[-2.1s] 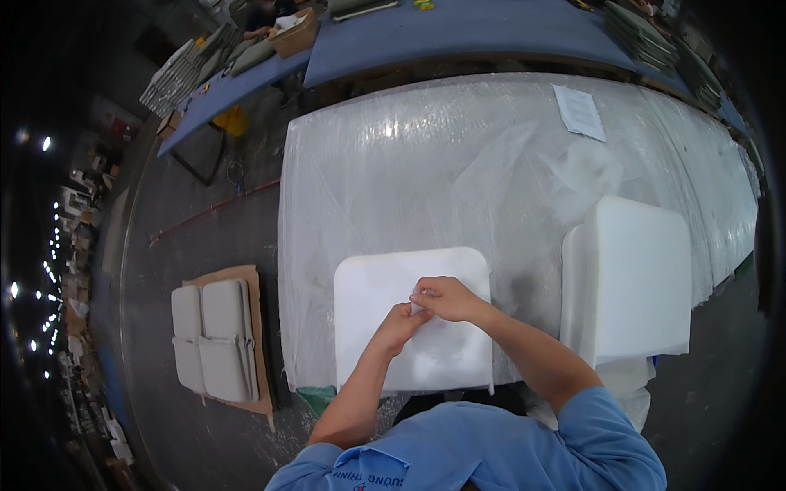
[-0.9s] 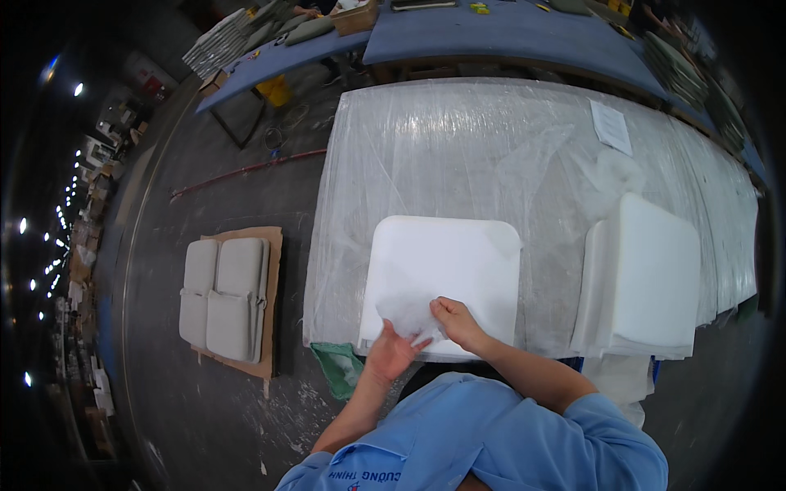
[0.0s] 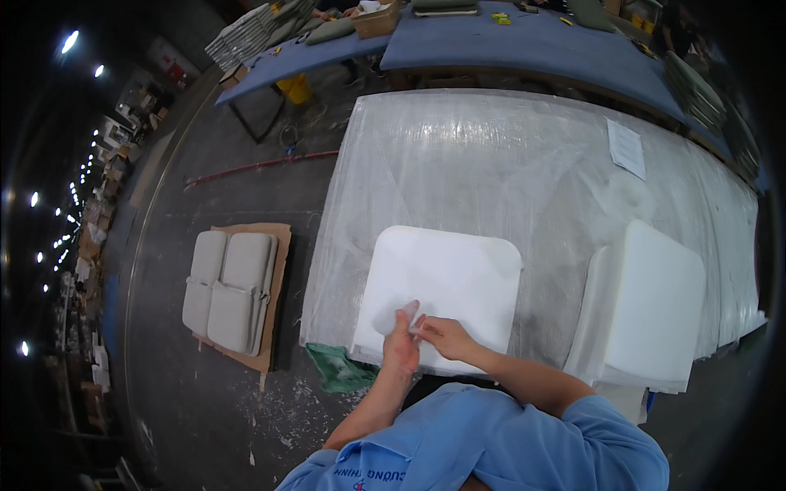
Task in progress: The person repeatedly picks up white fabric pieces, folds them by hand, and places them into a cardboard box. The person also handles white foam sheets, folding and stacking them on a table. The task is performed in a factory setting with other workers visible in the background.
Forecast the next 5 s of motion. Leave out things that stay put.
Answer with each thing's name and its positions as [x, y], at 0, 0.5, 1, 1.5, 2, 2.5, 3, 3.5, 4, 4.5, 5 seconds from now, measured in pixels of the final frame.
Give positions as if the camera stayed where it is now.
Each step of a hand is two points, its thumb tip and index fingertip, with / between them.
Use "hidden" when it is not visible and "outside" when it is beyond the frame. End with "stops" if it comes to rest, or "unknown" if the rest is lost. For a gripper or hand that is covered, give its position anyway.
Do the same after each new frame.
small white batting patch: [402, 318] [403, 293] [399, 254] [394, 242] [398, 240] [401, 239] [399, 242] stops
crumpled white batting scrap: hidden hidden hidden hidden hidden hidden hidden [446, 308] [448, 354] hidden hidden
left hand: [399, 308]/[413, 303] [413, 294]/[416, 285] [389, 265]/[391, 264] [394, 259]/[389, 243] [412, 254]/[402, 231] [407, 228]/[406, 233] [407, 235]/[399, 222] [441, 313]/[437, 291] [439, 361]/[438, 357] [338, 353]/[342, 352] [368, 364]/[370, 367]
right hand: [423, 331]/[425, 330] [424, 297]/[425, 303] [413, 245]/[419, 246] [406, 233]/[412, 232] [415, 240]/[416, 247] [416, 250]/[417, 256] [416, 248]/[416, 256] [444, 279]/[429, 295] [454, 322]/[444, 336] [517, 419]/[516, 425] [462, 457]/[465, 459]

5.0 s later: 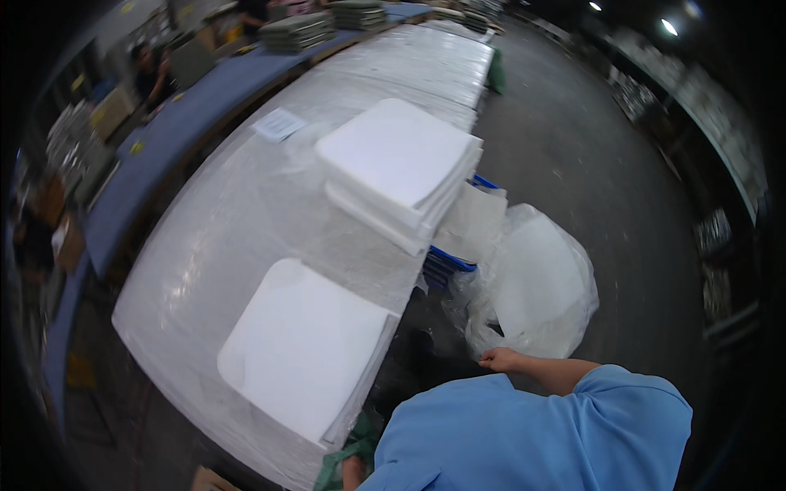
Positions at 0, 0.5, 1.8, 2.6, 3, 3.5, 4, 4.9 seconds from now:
large white batting sheet: [540, 277] [540, 277] [549, 258] [555, 249] [542, 230] [506, 303] [482, 451] [398, 392]
left hand: [354, 439]/[360, 439] [380, 381]/[379, 381] [459, 285]/[450, 296] [469, 282]/[459, 289] [459, 314]/[452, 319] [455, 414]/[442, 409] [435, 467]/[411, 459] [309, 457]/[311, 455]
right hand: [478, 363]/[483, 361] [509, 331]/[513, 332] [561, 255]/[560, 255] [541, 265]/[539, 265] [530, 249]/[526, 250] [493, 367]/[488, 368] [485, 464]/[479, 468] [411, 318]/[396, 313]

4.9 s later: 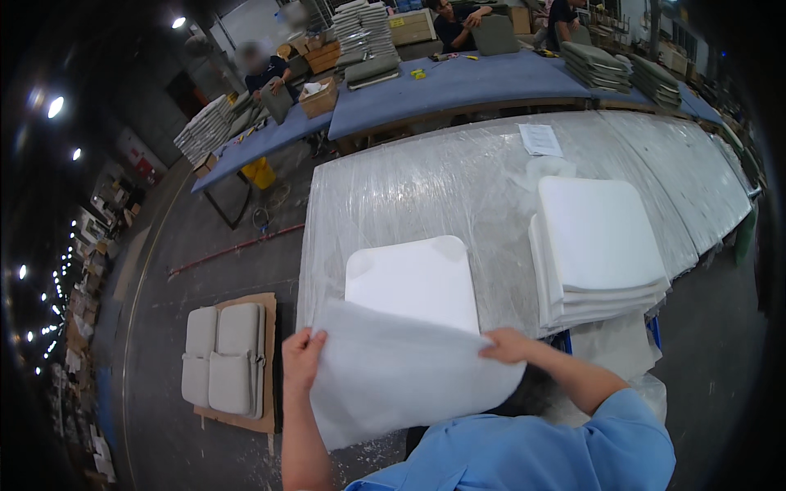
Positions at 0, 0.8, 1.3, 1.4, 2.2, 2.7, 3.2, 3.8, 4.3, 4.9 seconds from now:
large white batting sheet: [405, 372] [401, 269] [406, 279] [408, 279] [410, 284] [409, 288] [406, 288] [405, 291] [405, 291] [403, 285]
left hand: [321, 335]/[324, 337] [333, 227]/[330, 235] [343, 275]/[346, 282] [340, 287]/[344, 294] [346, 313]/[346, 316] [351, 302]/[352, 309] [348, 316]/[350, 321] [342, 326]/[339, 329] [338, 325]/[337, 328] [343, 283]/[338, 291]
right hand: [478, 355]/[476, 343] [438, 200]/[438, 196] [479, 229]/[486, 230] [486, 253]/[492, 260] [474, 293]/[482, 293] [481, 295]/[488, 303] [483, 299]/[485, 307] [488, 299]/[491, 308] [489, 298]/[492, 307] [468, 280]/[477, 286]

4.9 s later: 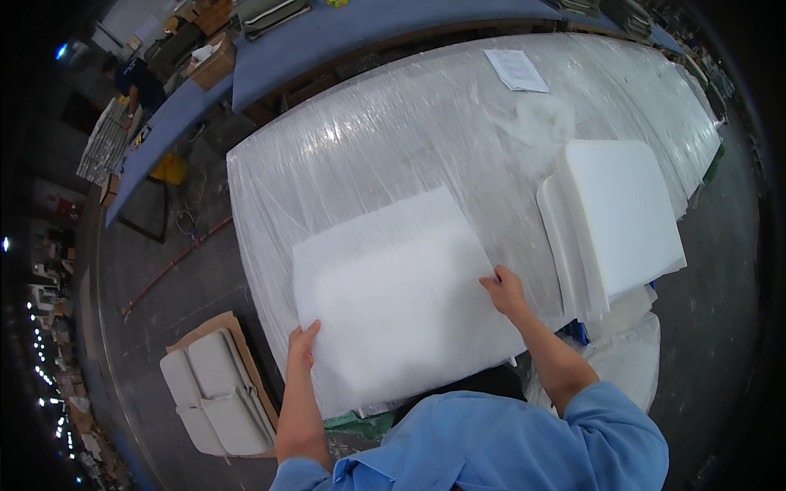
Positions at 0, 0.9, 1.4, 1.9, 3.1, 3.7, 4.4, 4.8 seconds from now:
left hand: [318, 317]/[313, 321] [304, 310]/[309, 315] [298, 283]/[307, 292] [292, 265]/[294, 274] [295, 307]/[301, 313] [335, 368]/[336, 365] [321, 367]/[324, 366] [332, 368]/[337, 370]
right hand: [479, 278]/[490, 280] [492, 253]/[499, 265] [466, 214]/[475, 233] [458, 200]/[469, 211] [498, 249]/[500, 252] [500, 308]/[506, 309] [512, 303]/[517, 308] [510, 307]/[514, 311]

